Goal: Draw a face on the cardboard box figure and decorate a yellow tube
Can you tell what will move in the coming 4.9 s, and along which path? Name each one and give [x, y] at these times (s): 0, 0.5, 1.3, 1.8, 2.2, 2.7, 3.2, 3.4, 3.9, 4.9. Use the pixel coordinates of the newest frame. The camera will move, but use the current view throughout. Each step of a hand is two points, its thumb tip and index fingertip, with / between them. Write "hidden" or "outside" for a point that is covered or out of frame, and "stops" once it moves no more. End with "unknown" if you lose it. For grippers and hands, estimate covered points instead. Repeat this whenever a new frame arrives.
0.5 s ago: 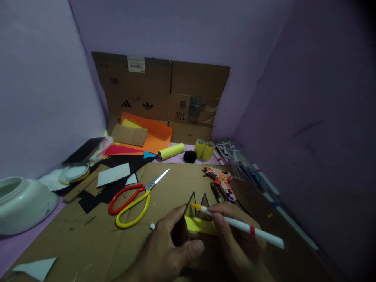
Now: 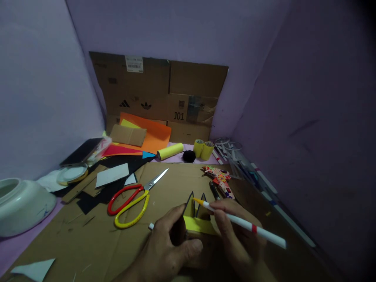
white marker with yellow tip: [239, 222] [238, 219] [247, 205] [237, 205] [248, 223] [240, 225] [236, 226] [233, 227] [241, 222] [241, 223]
cardboard box figure with pointed ears: [197, 230] [197, 229] [188, 230] [194, 234] [192, 231] [192, 232] stops
left hand: [203, 243]/[198, 213] [202, 242]/[197, 214] [193, 236]/[182, 205] [201, 251]/[198, 217] [196, 252]/[193, 224] [197, 252]/[194, 223] [196, 252]/[194, 224] [196, 253]/[195, 223] stops
right hand: [215, 212]/[208, 211] [215, 212]/[209, 214] [231, 193]/[222, 192] [221, 192]/[212, 196] [222, 212]/[217, 211] [216, 212]/[211, 210] [213, 216]/[207, 219] [210, 220]/[205, 227] [217, 210]/[210, 212] [216, 214]/[210, 218]

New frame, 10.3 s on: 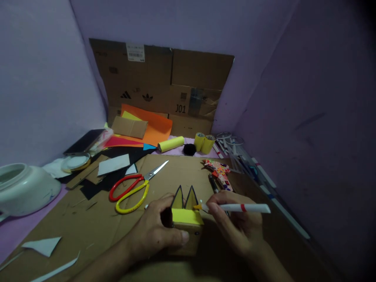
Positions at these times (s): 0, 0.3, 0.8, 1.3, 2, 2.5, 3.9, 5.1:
white marker with yellow tip: [233, 208] [235, 207] [236, 207] [236, 208] [230, 211] [244, 211] [233, 212] [234, 211]
right hand: [212, 202]/[209, 212] [212, 201]/[207, 205] [214, 200]/[209, 205] [213, 202]/[208, 207] [210, 207]/[207, 216] [218, 201]/[212, 203] [209, 207]/[204, 215] [214, 206]/[211, 216]

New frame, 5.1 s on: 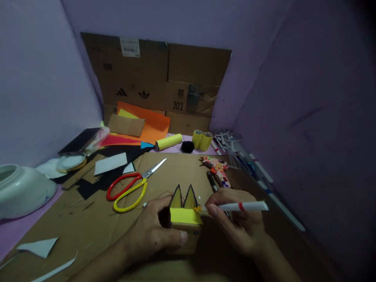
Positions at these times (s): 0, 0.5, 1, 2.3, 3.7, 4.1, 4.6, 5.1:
white marker with yellow tip: [231, 207] [239, 207] [236, 208] [234, 207] [231, 211] [230, 209] [241, 209] [241, 209]
right hand: [212, 203]/[209, 212] [216, 202]/[211, 211] [214, 202]/[209, 210] [212, 202]/[209, 210] [208, 207]/[205, 214] [208, 204]/[204, 211] [217, 200]/[210, 200] [216, 200]/[210, 205]

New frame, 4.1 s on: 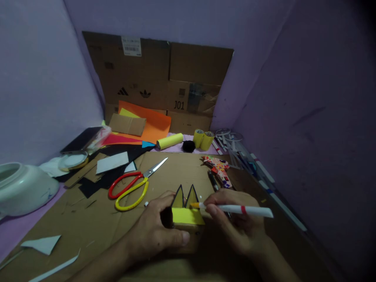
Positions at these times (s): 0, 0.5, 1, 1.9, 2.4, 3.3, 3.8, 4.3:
white marker with yellow tip: [232, 208] [243, 208] [243, 208] [245, 209] [242, 210] [229, 215] [226, 214] [232, 207]
right hand: [210, 203]/[206, 210] [218, 199]/[212, 200] [218, 199]/[212, 204] [219, 200]/[213, 204] [217, 200]/[213, 207] [206, 210]/[202, 215] [207, 209]/[202, 216] [211, 203]/[208, 211]

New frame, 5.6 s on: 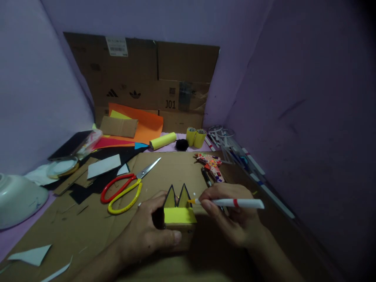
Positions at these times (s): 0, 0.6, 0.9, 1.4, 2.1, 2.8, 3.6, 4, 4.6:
white marker with yellow tip: [226, 202] [225, 204] [227, 204] [231, 202] [227, 204] [219, 207] [217, 208] [218, 207] [221, 204]
right hand: [204, 202]/[201, 210] [205, 201]/[204, 210] [206, 200]/[203, 208] [206, 198]/[202, 202] [205, 200]/[202, 208] [198, 205]/[194, 209] [197, 205]/[194, 212] [197, 203]/[193, 209] [200, 201]/[198, 209]

